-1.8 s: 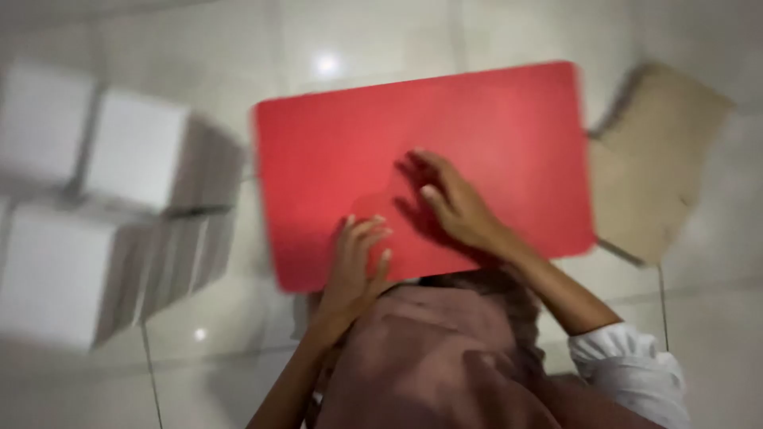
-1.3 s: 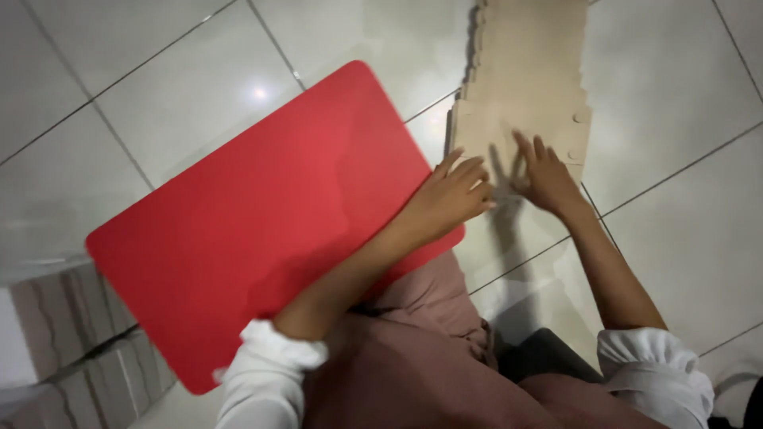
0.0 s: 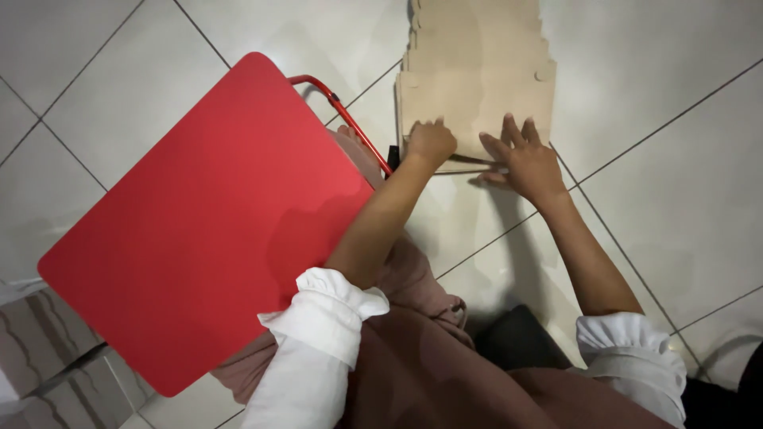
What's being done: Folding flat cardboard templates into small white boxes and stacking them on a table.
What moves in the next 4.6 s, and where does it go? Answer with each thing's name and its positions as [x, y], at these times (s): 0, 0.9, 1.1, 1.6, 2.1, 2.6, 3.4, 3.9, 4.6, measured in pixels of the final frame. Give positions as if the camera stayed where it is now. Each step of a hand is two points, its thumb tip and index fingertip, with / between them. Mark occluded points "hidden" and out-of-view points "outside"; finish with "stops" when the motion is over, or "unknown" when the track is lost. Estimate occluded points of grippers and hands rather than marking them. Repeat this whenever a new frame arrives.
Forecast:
brown and white cardboard box template: [477, 77] [463, 73] [470, 70] [431, 63] [411, 30] [217, 79] outside outside [25, 420]
flat brown cardboard box template: hidden [508, 111] [518, 143] [501, 117] [472, 99] [429, 116] stops
left hand: [438, 139]/[441, 139] [497, 100]/[499, 98] [485, 125]/[487, 129] [475, 85]/[477, 85] [442, 25]/[455, 6] [247, 34]/[259, 10] [322, 304]/[306, 292] [335, 276]/[317, 248] [345, 310]/[318, 281]
right hand: [486, 176]/[484, 138] [590, 116]/[587, 102] [580, 124]/[584, 124] [489, 147]/[506, 131] [479, 152]/[497, 124] [475, 118]/[501, 86] [404, 244]/[413, 236] [354, 261]/[331, 228] [400, 271]/[368, 244]

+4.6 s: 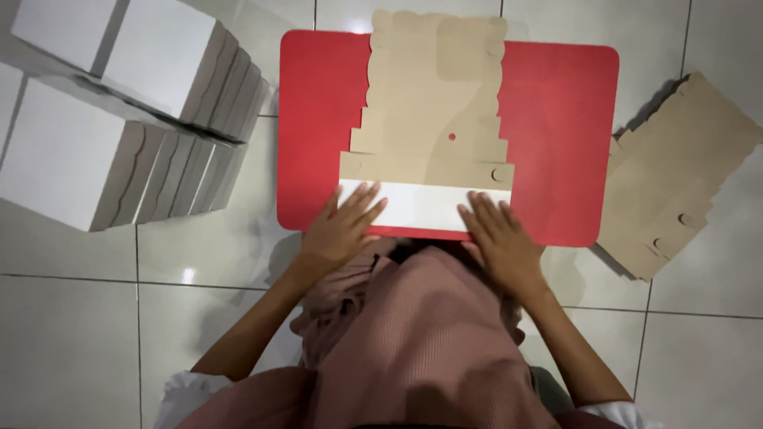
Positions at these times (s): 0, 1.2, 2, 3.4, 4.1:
brown and white cardboard box template: [432, 129] [438, 135] [438, 146] [445, 155] [450, 124]
left hand: [383, 238]/[387, 199] [384, 228]/[388, 194] [391, 155]/[358, 123] [364, 172]/[358, 158] [376, 189]/[368, 166]
right hand: [460, 243]/[459, 205] [473, 240]/[477, 205] [501, 145]/[534, 122] [521, 167]/[549, 139] [537, 188]/[545, 169]

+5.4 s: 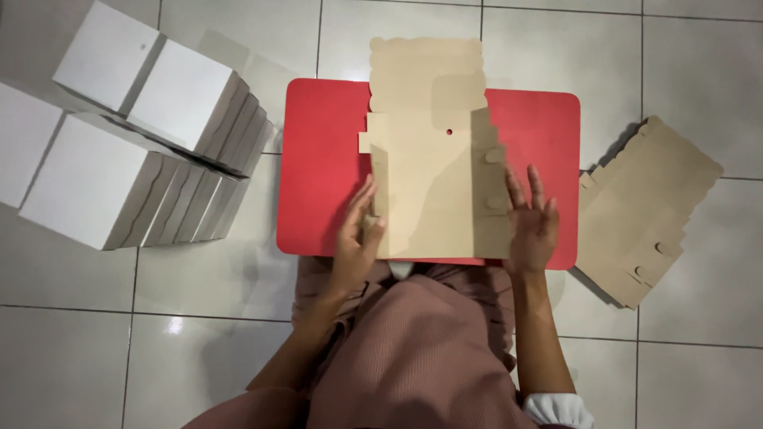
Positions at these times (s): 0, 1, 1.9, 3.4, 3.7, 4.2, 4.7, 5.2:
brown and white cardboard box template: [432, 155] [436, 161] [424, 153] [408, 143] [426, 160] [436, 170] [437, 170] [423, 174]
left hand: [387, 217]/[376, 182] [417, 273]/[401, 181] [364, 216]/[353, 162] [425, 192]/[396, 136] [406, 184]/[396, 122] [470, 264]/[466, 218] [435, 201]/[420, 148] [463, 210]/[448, 137]
right hand: [555, 202]/[534, 168] [485, 206]/[474, 177] [529, 191]/[515, 158] [405, 174]/[427, 136] [434, 196]/[454, 151] [486, 214]/[484, 183] [440, 254]/[435, 222] [490, 204]/[498, 185]

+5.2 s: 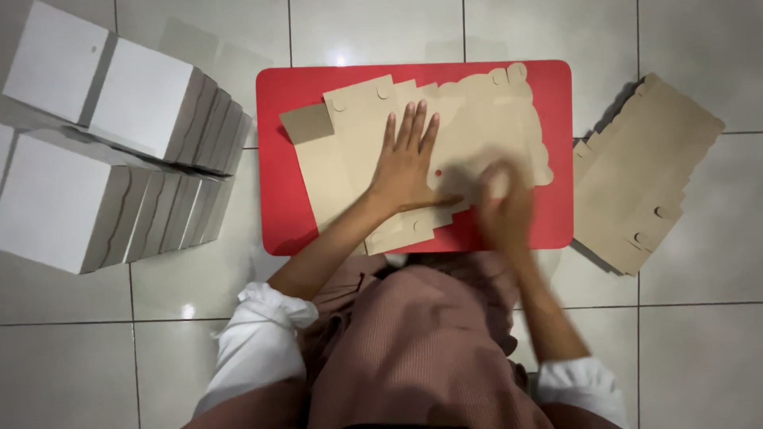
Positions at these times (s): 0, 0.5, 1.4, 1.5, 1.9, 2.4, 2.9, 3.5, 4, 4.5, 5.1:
brown and white cardboard box template: [411, 157] [413, 154] [380, 166] [380, 168] [383, 168] [377, 171] [380, 165] [354, 155] [352, 151] [348, 151] [370, 167]
left hand: [454, 194]/[436, 117] [457, 203]/[439, 118] [445, 146]/[456, 117] [443, 129]/[452, 98] [435, 116]/[446, 81] [424, 103]/[433, 83] [382, 183]/[362, 151] [420, 164]/[425, 148] [426, 176]/[427, 140] [429, 180]/[427, 140] [436, 227]/[420, 175]
right hand: [482, 187]/[490, 166] [517, 143]/[538, 133] [386, 203]/[414, 159] [387, 204]/[419, 159] [399, 179]/[431, 139] [411, 217]/[450, 174] [404, 216]/[442, 179] [446, 196]/[456, 171] [405, 191]/[437, 144] [410, 203]/[442, 151] [493, 189]/[516, 174]

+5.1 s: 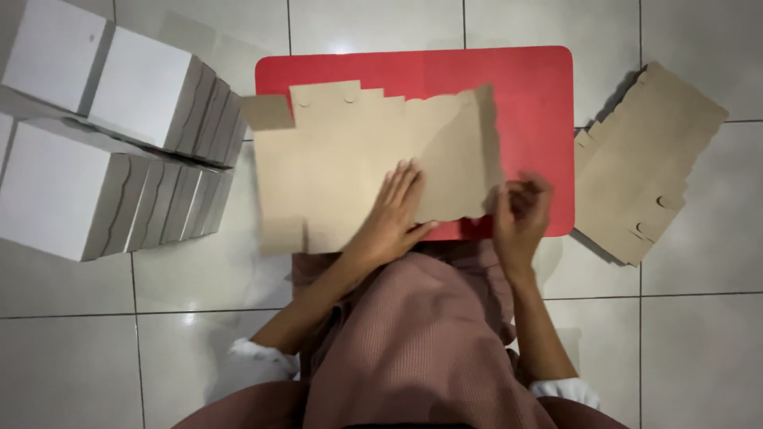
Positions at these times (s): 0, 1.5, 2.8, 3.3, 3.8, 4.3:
brown and white cardboard box template: [376, 164] [401, 148] [468, 160] [484, 165] [465, 170] [461, 153]
left hand: [442, 225]/[426, 173] [468, 170]/[469, 159] [428, 216]/[419, 214] [438, 209]/[454, 151] [446, 229]/[459, 191] [448, 238]/[476, 187]
right hand: [501, 188]/[524, 173] [480, 172]/[487, 178] [572, 131]/[587, 77] [495, 199]/[508, 187] [485, 206]/[492, 209] [483, 201]/[489, 207]

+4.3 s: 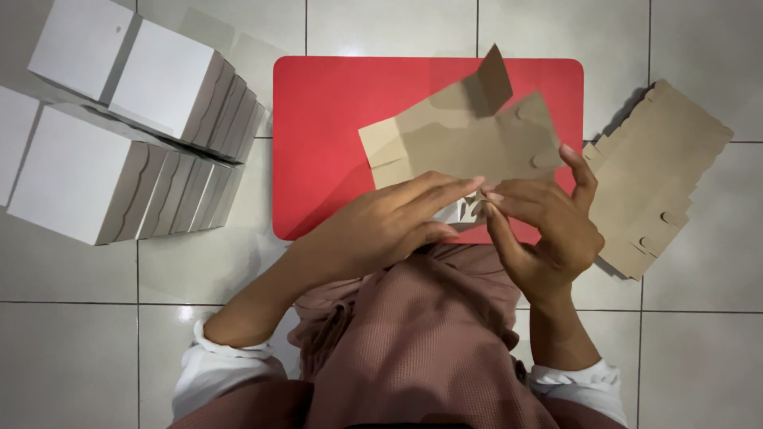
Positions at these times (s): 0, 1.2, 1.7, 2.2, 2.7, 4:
brown and white cardboard box template: [463, 149] [399, 124] [411, 123] [382, 140] [377, 143] [391, 137]
left hand: [449, 234]/[477, 183] [437, 202]/[435, 169] [424, 183]/[433, 155] [428, 223]/[421, 172] [409, 190]/[410, 184] [419, 186]/[425, 162]
right hand: [484, 198]/[490, 203] [482, 159]/[496, 138] [508, 110]/[512, 114] [446, 186]/[453, 181] [473, 178]/[493, 178] [446, 179]/[446, 180]

